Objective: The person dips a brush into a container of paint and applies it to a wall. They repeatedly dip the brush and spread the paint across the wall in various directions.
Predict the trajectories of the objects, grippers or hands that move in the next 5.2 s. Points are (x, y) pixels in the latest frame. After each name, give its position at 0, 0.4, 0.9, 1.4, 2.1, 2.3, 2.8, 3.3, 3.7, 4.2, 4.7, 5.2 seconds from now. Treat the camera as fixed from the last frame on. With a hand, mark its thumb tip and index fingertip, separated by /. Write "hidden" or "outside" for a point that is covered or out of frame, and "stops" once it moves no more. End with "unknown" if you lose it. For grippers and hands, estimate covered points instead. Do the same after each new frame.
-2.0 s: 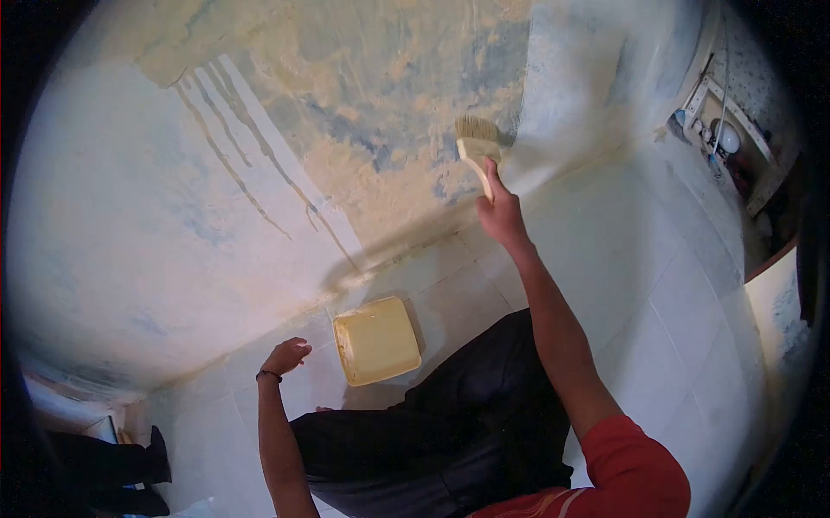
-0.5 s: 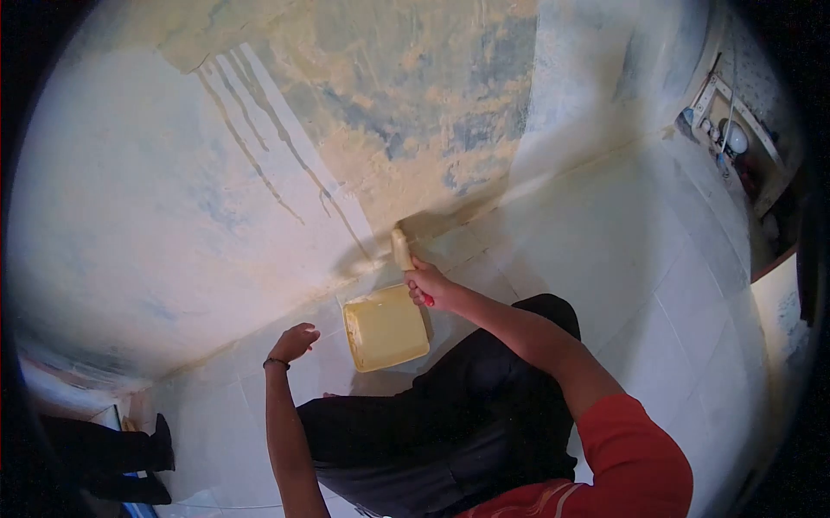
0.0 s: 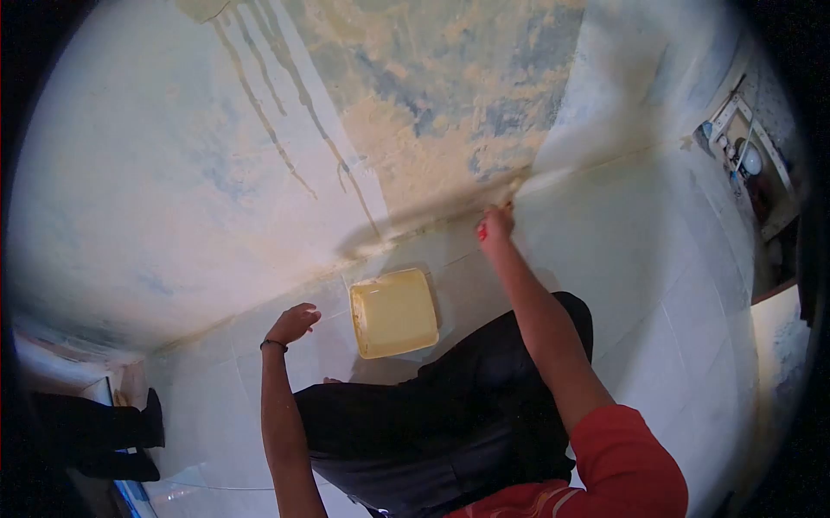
wide paintbrush with red-tipped handle: (504, 203) (458, 211) (326, 270) (316, 267) (351, 281) (351, 277) (310, 289) (310, 299) (294, 284) (319, 269) (402, 244) (350, 261)
square yellow paint container: (394, 312) (394, 312) (394, 312) (394, 312) (394, 312) (394, 312) (390, 314) (387, 322) (387, 330) stops
left hand: (318, 313)/(316, 314) (321, 310)/(317, 309) (338, 317)/(329, 303) (349, 314)/(343, 306) (375, 297)/(394, 309) (370, 295)/(386, 299) (335, 299)/(334, 307) (313, 305)/(329, 310) (306, 295)/(323, 299) (336, 275)/(352, 285) (394, 268)/(396, 282) (358, 282)/(368, 289)
right hand: (485, 209)/(503, 200) (440, 229)/(449, 215) (350, 306)/(340, 273) (335, 293)/(322, 266) (371, 321)/(368, 293) (380, 318)/(372, 293) (422, 291)/(423, 277) (415, 296)/(411, 277) (417, 302)/(413, 282) (430, 314)/(427, 293) (419, 317)/(416, 297) (426, 321)/(419, 300)

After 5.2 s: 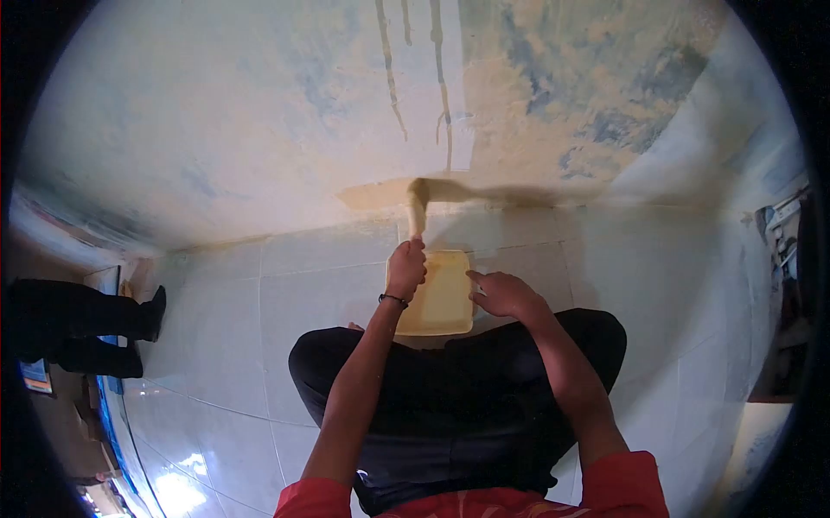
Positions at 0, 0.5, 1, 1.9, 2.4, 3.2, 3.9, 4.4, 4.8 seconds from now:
wide paintbrush with red-tipped handle: (416, 214) (331, 218) (428, 195) (356, 195) (391, 182) (426, 162) (283, 124) (367, 176) (385, 189)
left hand: (419, 238)/(425, 248) (344, 232)/(355, 236) (429, 226)/(428, 246) (360, 215)/(378, 218) (403, 215)/(411, 235) (414, 192)/(418, 205) (292, 170)/(315, 158) (376, 207)/(383, 207) (387, 223)/(382, 221)

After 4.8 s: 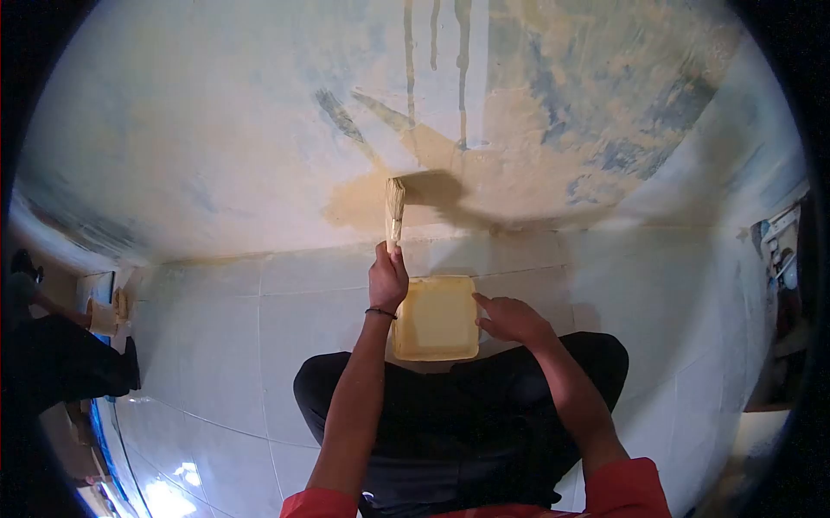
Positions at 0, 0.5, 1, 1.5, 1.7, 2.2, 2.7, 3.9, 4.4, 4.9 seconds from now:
wide paintbrush with red-tipped handle: (394, 214) (431, 185) (331, 166) (400, 198) (423, 188) (527, 145) (383, 75) (526, 54) outside (302, 190)
left hand: (397, 248)/(391, 245) (416, 223)/(406, 214) (341, 207)/(335, 207) (405, 233)/(397, 230) (419, 230)/(408, 223) (495, 191)/(476, 179) (361, 126)/(376, 138) (492, 97)/(460, 120) (225, 25)/(249, 56) (307, 226)/(323, 235)

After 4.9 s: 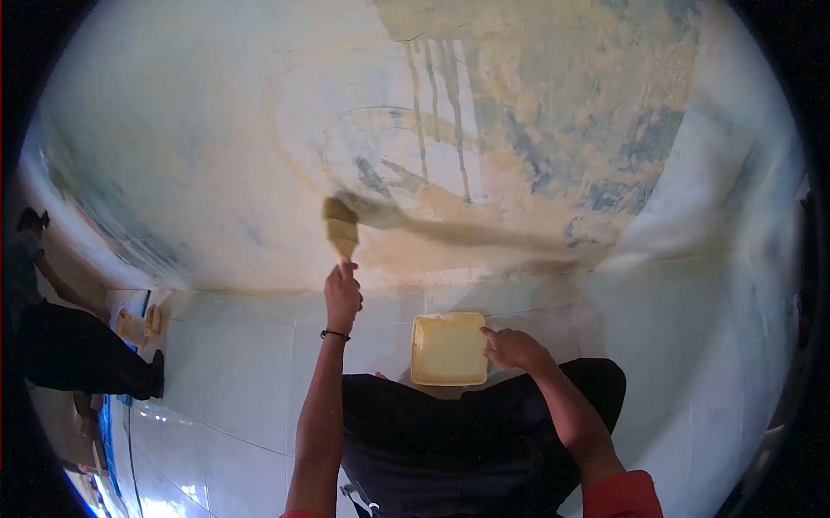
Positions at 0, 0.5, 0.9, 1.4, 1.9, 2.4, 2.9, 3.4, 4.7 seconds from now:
wide paintbrush with red-tipped handle: (342, 232) (448, 291) (472, 297) (459, 334) (464, 345) (450, 350) (446, 348) (453, 323) (447, 358)
left hand: (345, 259)/(357, 269) (435, 315)/(445, 331) (458, 334)/(448, 320) (398, 282)/(385, 274) (414, 318)/(408, 316) stops
right hand: (487, 353)/(486, 329) (455, 350)/(451, 336) (463, 328)/(456, 335) (475, 345)/(481, 344) (484, 348)/(488, 343) (466, 356)/(469, 348) (465, 351)/(474, 348) (483, 332)/(490, 323) (463, 364)/(466, 355)

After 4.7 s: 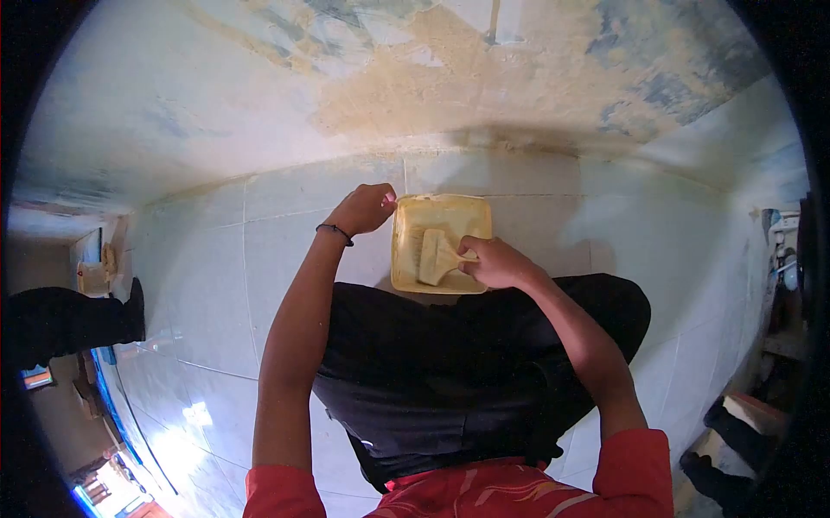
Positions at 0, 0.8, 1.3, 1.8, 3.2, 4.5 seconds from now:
wide paintbrush with red-tipped handle: (441, 258) (465, 256) (440, 258) (436, 249) (479, 222) (430, 245)
right hand: (464, 268)/(466, 254) (487, 261)/(488, 253) (462, 265)/(463, 255) (466, 257)/(466, 249) (526, 238)/(534, 230) (458, 263)/(465, 272)

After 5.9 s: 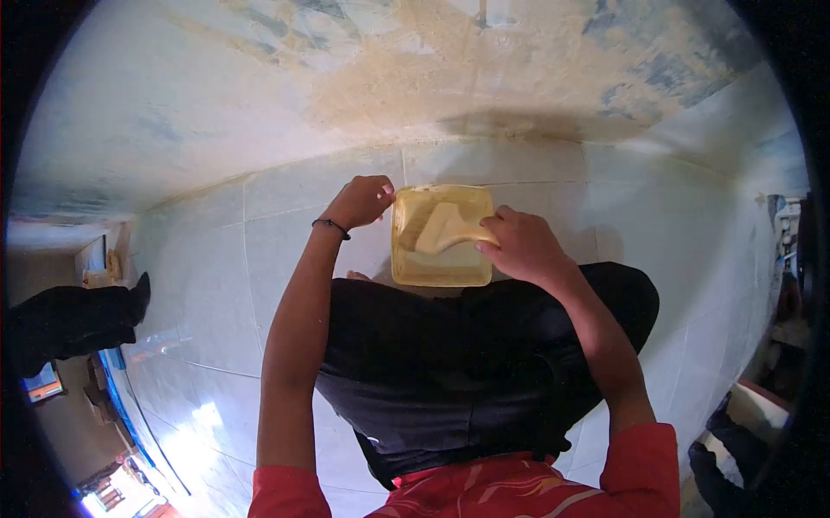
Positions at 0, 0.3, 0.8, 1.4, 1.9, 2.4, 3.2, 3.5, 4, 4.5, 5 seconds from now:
wide paintbrush with red-tipped handle: (442, 229) (438, 226) (438, 223) (439, 219) (432, 229) (428, 233) (422, 249) (426, 252) (453, 234) (439, 221) (427, 234)
right hand: (484, 244)/(492, 231) (478, 252)/(485, 234) (471, 250)/(482, 237) (468, 250)/(480, 236) (460, 266)/(471, 257) (460, 268)/(469, 259) (466, 275)/(466, 259) (471, 273)/(474, 263) (499, 252)/(496, 235) (483, 246)/(489, 259) (463, 248)/(462, 264)

